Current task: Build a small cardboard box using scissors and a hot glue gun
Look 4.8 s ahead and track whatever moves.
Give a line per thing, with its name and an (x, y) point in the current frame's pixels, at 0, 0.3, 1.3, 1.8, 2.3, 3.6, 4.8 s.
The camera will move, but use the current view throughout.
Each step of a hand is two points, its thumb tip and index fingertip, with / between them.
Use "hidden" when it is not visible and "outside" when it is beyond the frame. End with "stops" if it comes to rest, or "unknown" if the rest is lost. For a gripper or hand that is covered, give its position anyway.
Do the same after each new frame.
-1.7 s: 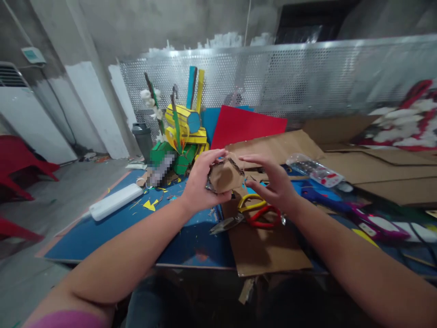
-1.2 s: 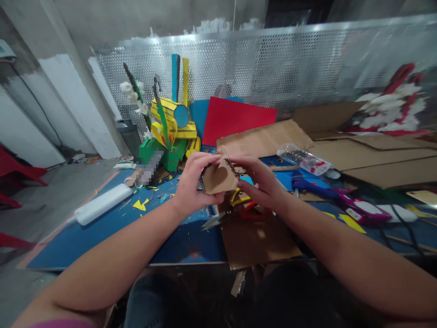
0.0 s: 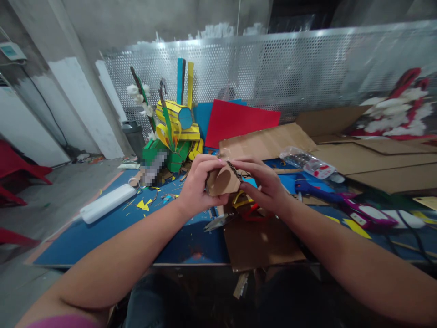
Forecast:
small hexagonal cardboard box: (223, 180) (223, 181) (222, 171) (223, 172) (212, 160) (220, 177) (220, 179)
left hand: (233, 195)/(226, 164) (231, 191)/(227, 155) (218, 179)/(200, 142) (216, 178)/(208, 145) (187, 152)/(185, 143) (198, 165)/(205, 158) (197, 164)/(204, 159)
right hand: (238, 185)/(229, 163) (237, 185)/(227, 163) (239, 175)/(233, 166) (238, 175)/(231, 166) (240, 188)/(244, 141) (226, 211)/(239, 164) (226, 212)/(241, 170)

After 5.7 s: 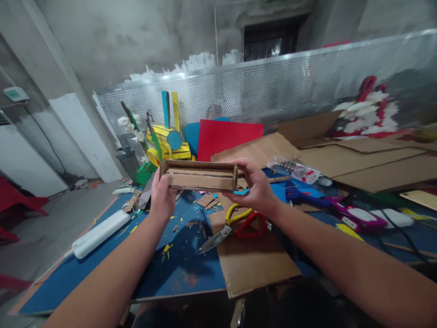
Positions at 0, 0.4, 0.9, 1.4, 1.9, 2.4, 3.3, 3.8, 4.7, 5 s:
small hexagonal cardboard box: (199, 176) (208, 183) (204, 202) (205, 205) (208, 212) (206, 208) (202, 188) (208, 180) (214, 186) (212, 179)
left hand: (169, 175)/(169, 166) (197, 208)/(177, 167) (211, 237)/(194, 183) (218, 240)/(199, 188) (221, 247)/(204, 193) (220, 244)/(201, 190) (193, 209)/(175, 171) (176, 184)/(180, 167) (182, 192)/(188, 168) (185, 188)/(188, 170)
right hand: (224, 197)/(230, 164) (228, 194)/(228, 170) (221, 205)/(215, 182) (218, 210)/(213, 186) (220, 211)/(212, 189) (220, 211)/(212, 188) (224, 202)/(221, 176) (226, 200)/(234, 168) (232, 210)/(241, 168) (230, 197)/(240, 164)

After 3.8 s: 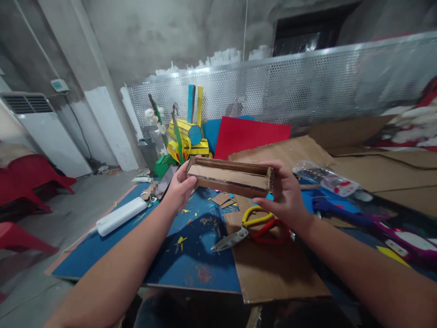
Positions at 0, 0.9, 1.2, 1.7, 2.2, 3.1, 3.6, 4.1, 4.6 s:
small hexagonal cardboard box: (229, 177) (237, 184) (234, 177) (236, 184) (236, 185) (235, 183) (237, 182) (237, 180) (243, 199)
left hand: (197, 178)/(200, 161) (202, 186)/(208, 163) (204, 183)/(207, 165) (207, 192)/(215, 175) (206, 191)/(212, 173) (207, 192)/(212, 173) (207, 192)/(213, 173) (208, 190)/(214, 174) (230, 220)/(230, 175)
right hand: (249, 200)/(259, 168) (255, 211)/(272, 167) (254, 197)/(268, 163) (247, 206)/(263, 170) (246, 212)/(267, 174) (247, 207)/(264, 168) (251, 203)/(266, 169) (250, 202)/(267, 167) (234, 226)/(242, 181)

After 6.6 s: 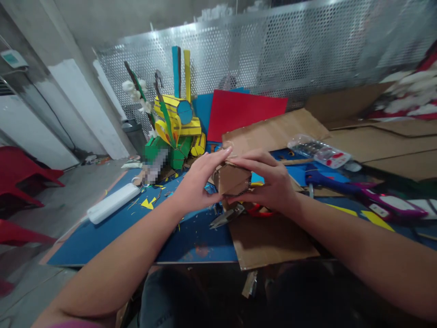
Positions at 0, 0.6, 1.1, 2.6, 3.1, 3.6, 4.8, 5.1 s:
small hexagonal cardboard box: (232, 179) (227, 158) (219, 154) (198, 142) (196, 140) (198, 139) (201, 142) (205, 148)
scissors with yellow and red handles: (242, 210) (242, 210) (242, 210) (242, 210) (242, 210) (257, 192) (211, 205) (211, 205)
cardboard sheet with narrow strip: (269, 236) (269, 236) (269, 236) (269, 203) (270, 207) (270, 207) (266, 208) (266, 201)
left hand: (229, 193)/(234, 150) (206, 177)/(199, 149) (201, 169)/(192, 143) (191, 152)/(175, 139) (186, 149)/(171, 138) (186, 150)/(172, 138) (191, 154)/(175, 135) (194, 158)/(180, 137)
right hand: (228, 203)/(227, 161) (252, 176)/(260, 136) (241, 173)/(245, 143) (249, 163)/(255, 157) (249, 172)/(257, 164) (267, 180)/(260, 177) (235, 181)/(231, 175) (247, 170)/(257, 160)

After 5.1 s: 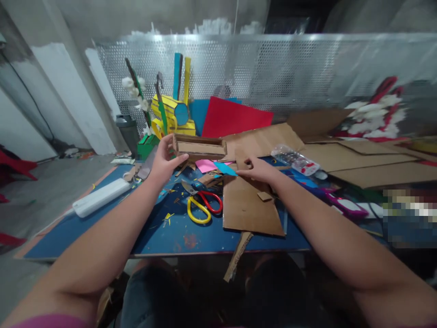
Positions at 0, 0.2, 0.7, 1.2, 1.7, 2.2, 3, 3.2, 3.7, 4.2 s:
small hexagonal cardboard box: (199, 149) (195, 145) (193, 142) (186, 149) (192, 159) (200, 159) (200, 153) (191, 145) (186, 143) (186, 143)
cardboard sheet with narrow strip: (250, 200) (249, 191) (243, 165) (233, 120) (216, 149) (213, 149) (228, 146) (238, 142) (242, 136) (242, 135)
left hand: (188, 156)/(176, 136) (186, 153)/(171, 134) (184, 152)/(169, 133) (193, 161)/(178, 136) (206, 178)/(189, 141) (210, 179)/(194, 133) (195, 164)/(181, 133) (174, 147)/(162, 126) (160, 139)/(156, 125) (160, 137)/(158, 124)
right hand: (235, 172)/(244, 164) (240, 158)/(247, 150) unknown

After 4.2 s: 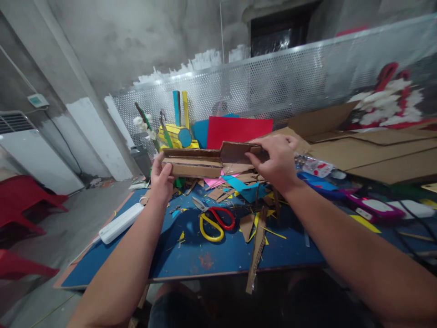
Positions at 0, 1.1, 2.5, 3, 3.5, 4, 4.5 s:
small hexagonal cardboard box: (192, 165) (191, 163) hidden hidden (192, 165) (193, 169) (202, 177)
cardboard sheet with narrow strip: (240, 152) (240, 151) (238, 153) (238, 154) (239, 156) (235, 153) (225, 161)
right hand: (246, 153)/(247, 146) (248, 151)/(249, 149) (245, 152)/(246, 150) (245, 154)/(246, 150) (247, 156)/(246, 149) (246, 154)/(246, 156) (239, 164)/(238, 162)

